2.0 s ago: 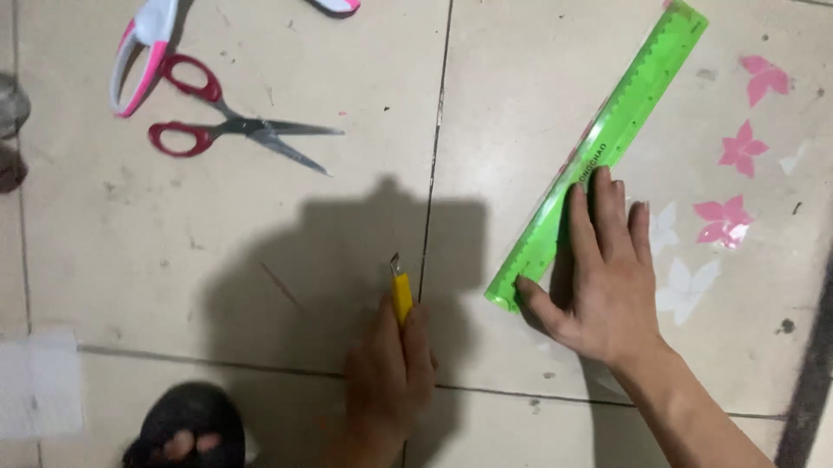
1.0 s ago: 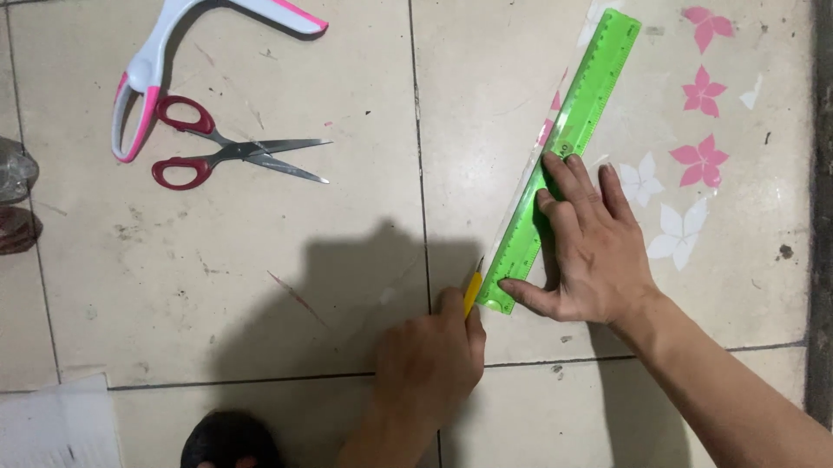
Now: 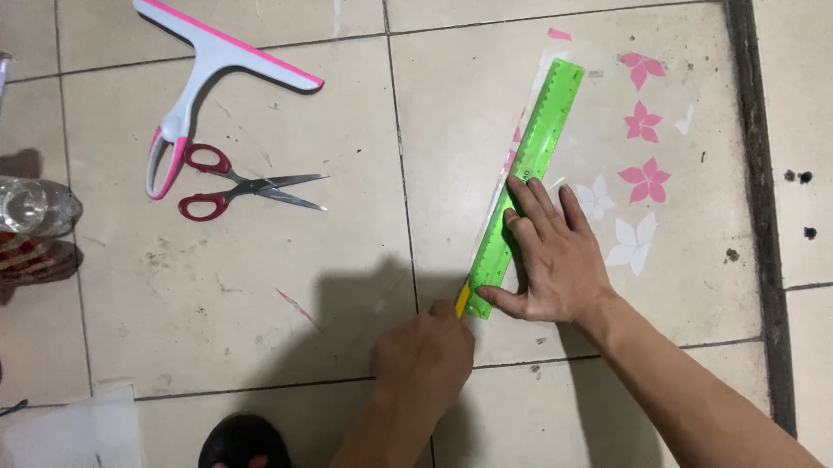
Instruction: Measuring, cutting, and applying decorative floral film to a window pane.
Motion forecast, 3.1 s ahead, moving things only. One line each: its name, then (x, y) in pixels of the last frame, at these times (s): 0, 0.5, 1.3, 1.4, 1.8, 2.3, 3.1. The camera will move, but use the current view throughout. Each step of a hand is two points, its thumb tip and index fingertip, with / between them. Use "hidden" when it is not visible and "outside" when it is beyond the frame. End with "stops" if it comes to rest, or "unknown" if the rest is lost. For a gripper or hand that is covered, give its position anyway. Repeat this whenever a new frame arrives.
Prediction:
yellow utility knife: (462, 304) (445, 334) (302, 262) stops
green plastic ruler: (523, 186) (524, 187) (549, 290) stops
floral window film sheet: (592, 175) (592, 175) (586, 217) (585, 219) (570, 228) (580, 228) (697, 126)
left hand: (458, 329)/(439, 336) (441, 352)/(429, 350) (494, 301)/(465, 273) (493, 303)/(473, 282) (478, 356)/(471, 321) (467, 335)/(457, 302) (526, 253)/(521, 238)
right hand: (480, 296)/(508, 214) (481, 296)/(512, 212) (583, 279)/(682, 281) (581, 287)/(679, 286) (599, 285)/(633, 283) (635, 284)/(635, 294) (746, 304)/(761, 296)

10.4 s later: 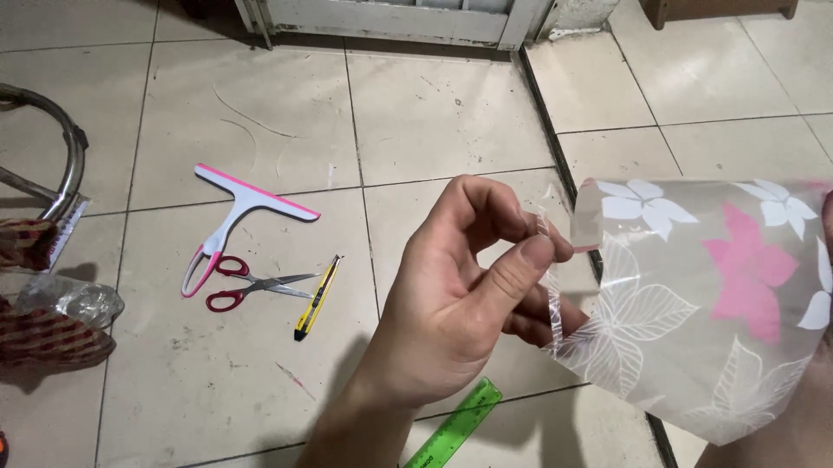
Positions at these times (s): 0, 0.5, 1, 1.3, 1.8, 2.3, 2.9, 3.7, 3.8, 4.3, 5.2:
floral window film sheet: (696, 299) (692, 289) (678, 271) (545, 293) (619, 346) (611, 378) (634, 312) (698, 343) (716, 352) (755, 378) (742, 376)
red-handled scissors: (260, 285) (260, 285) (260, 285) (260, 285) (260, 285) (260, 285) (260, 285) (253, 292) (256, 269) (491, 274) (462, 307)
left hand: (539, 249)/(520, 221) (527, 242)/(508, 216) (535, 262)/(535, 200) (560, 262)/(593, 197) (559, 281)/(673, 118) (462, 414)/(537, 195) (238, 238)/(244, 233) (231, 309)/(236, 295) (231, 305)/(243, 282) (335, 329)/(390, 315) (344, 336)/(409, 338)

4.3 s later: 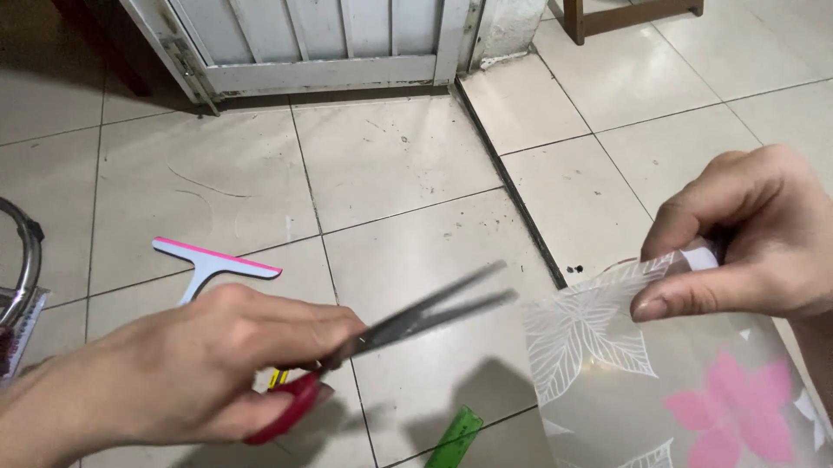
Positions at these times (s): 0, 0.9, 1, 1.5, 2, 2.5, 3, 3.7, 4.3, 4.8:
floral window film sheet: (670, 377) (662, 376) (662, 377) (655, 376) (651, 376) (650, 377) (648, 373) (641, 373) stops
red-handled scissors: (362, 343) (368, 365) (368, 363) (366, 360) (370, 361) (369, 358) (365, 353) (369, 351) stops
left hand: (292, 391)/(342, 369) (296, 399)/(357, 390) (296, 399)/(354, 391) (299, 396)/(366, 381) (302, 399)/(368, 384) (298, 394)/(367, 381) (296, 389)/(361, 376) (299, 392)/(368, 378) (306, 393)/(367, 380) (312, 391)/(352, 384)
right hand: (645, 319)/(662, 294) (623, 320)/(636, 286) (623, 322)/(637, 286) (618, 321)/(632, 292) (611, 318)/(629, 292) (611, 320)/(626, 292) (615, 315)/(627, 286) stops

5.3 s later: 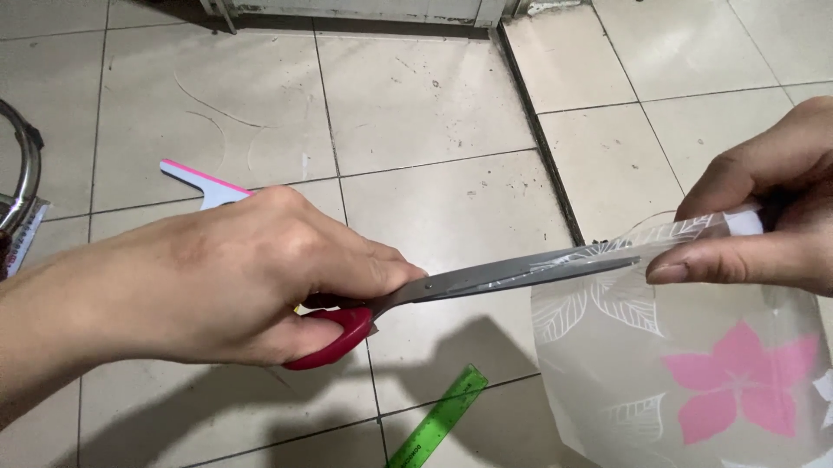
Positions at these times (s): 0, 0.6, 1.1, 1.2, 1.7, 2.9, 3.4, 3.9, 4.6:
floral window film sheet: (683, 348) (678, 349) (672, 347) (673, 347) (666, 363) (626, 391) (649, 397) (611, 383) (478, 291)
red-handled scissors: (423, 287) (423, 286) (418, 282) (418, 281) (400, 187) (499, 217) (298, 100) (469, 209) (294, 131)
thin strip of film: hidden hidden hidden hidden hidden (582, 296) (601, 243) hidden hidden
left hand: (337, 329)/(393, 324) (336, 321)/(402, 308) (330, 318)/(407, 307) (329, 318)/(407, 306) (423, 292)/(434, 239) (498, 349)/(519, 265) (337, 176)/(335, 115) (463, 293)/(472, 219) (348, 246)/(327, 187)
right hand: (668, 284)/(694, 255) (664, 277)/(690, 242) (656, 278)/(687, 239) (658, 278)/(687, 240) (642, 303)/(663, 271) (650, 408)/(684, 367) (664, 405)/(718, 357) (642, 386)/(682, 345) (658, 337)/(653, 307)

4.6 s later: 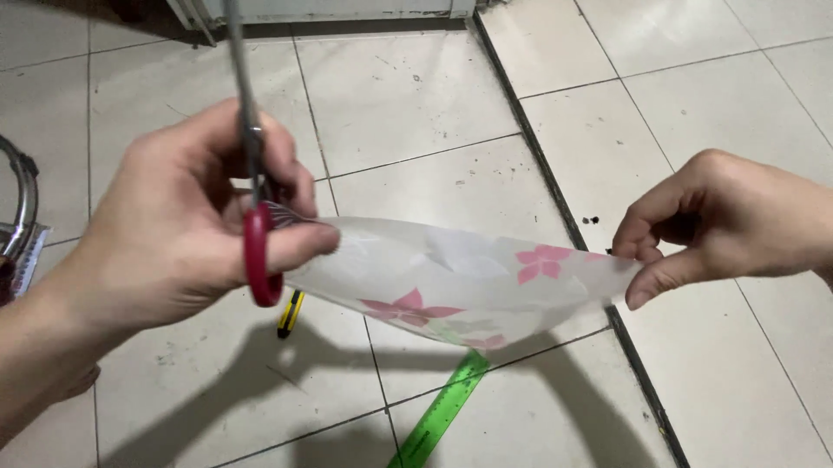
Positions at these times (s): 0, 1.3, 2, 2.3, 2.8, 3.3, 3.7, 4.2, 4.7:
floral window film sheet: (456, 283) (528, 309) (560, 365) (562, 376) (577, 389) (603, 375) (592, 337) (558, 355) (542, 361)
red-handled scissors: (251, 143) (454, 210) (361, 157) (344, 151) (331, 125) (290, 136) (413, 361) (437, 336) (443, 319)
thin strip of film: hidden (480, 153) (489, 289) (478, 292) (476, 271) (457, 275) (446, 278) (446, 278) hidden
left hand: (318, 251)/(292, 196) (496, 314)/(480, 255) (469, 288)/(395, 201) (449, 281)/(376, 193) (437, 243)/(361, 155) (332, 182)/(315, 146) (412, 411)/(424, 340) (435, 399)/(447, 311) (444, 383)/(451, 293)
right hand: (639, 313)/(633, 284) (569, 91)/(525, 15) (556, 344)/(562, 328) (552, 367)/(567, 353) (560, 391)/(573, 378) (588, 341)/(601, 354) (592, 294)/(579, 275) (551, 296)/(528, 299) (534, 295)/(506, 312)

